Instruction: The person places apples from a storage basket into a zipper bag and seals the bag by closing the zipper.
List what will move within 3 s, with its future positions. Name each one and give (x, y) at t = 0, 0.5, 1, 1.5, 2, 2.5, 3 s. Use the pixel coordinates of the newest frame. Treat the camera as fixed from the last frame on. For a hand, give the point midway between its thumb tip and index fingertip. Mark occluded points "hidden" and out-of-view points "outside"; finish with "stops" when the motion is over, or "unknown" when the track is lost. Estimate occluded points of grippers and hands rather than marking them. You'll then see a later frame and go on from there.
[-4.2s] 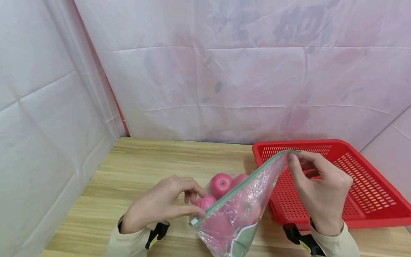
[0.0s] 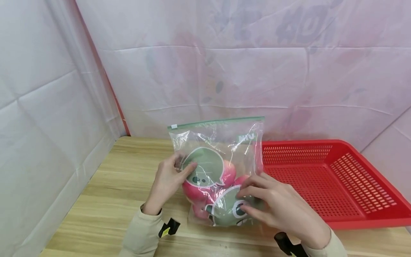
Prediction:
clear dinosaur-print zipper bag of apples: (220, 176) (213, 180) (212, 185) stops
left hand: (200, 161) (197, 163) (198, 165) (221, 193) (221, 195) (214, 197) (208, 195)
right hand: (246, 209) (244, 195) (241, 198) (235, 206) (238, 208) (240, 219) (242, 214)

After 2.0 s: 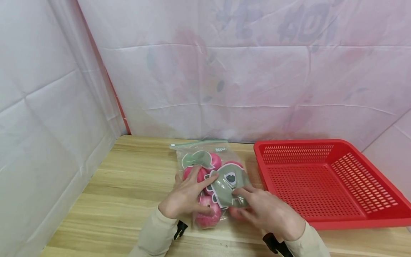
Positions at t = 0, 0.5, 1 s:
left hand: (222, 195) (215, 196) (209, 194)
right hand: (239, 208) (241, 218) (243, 213)

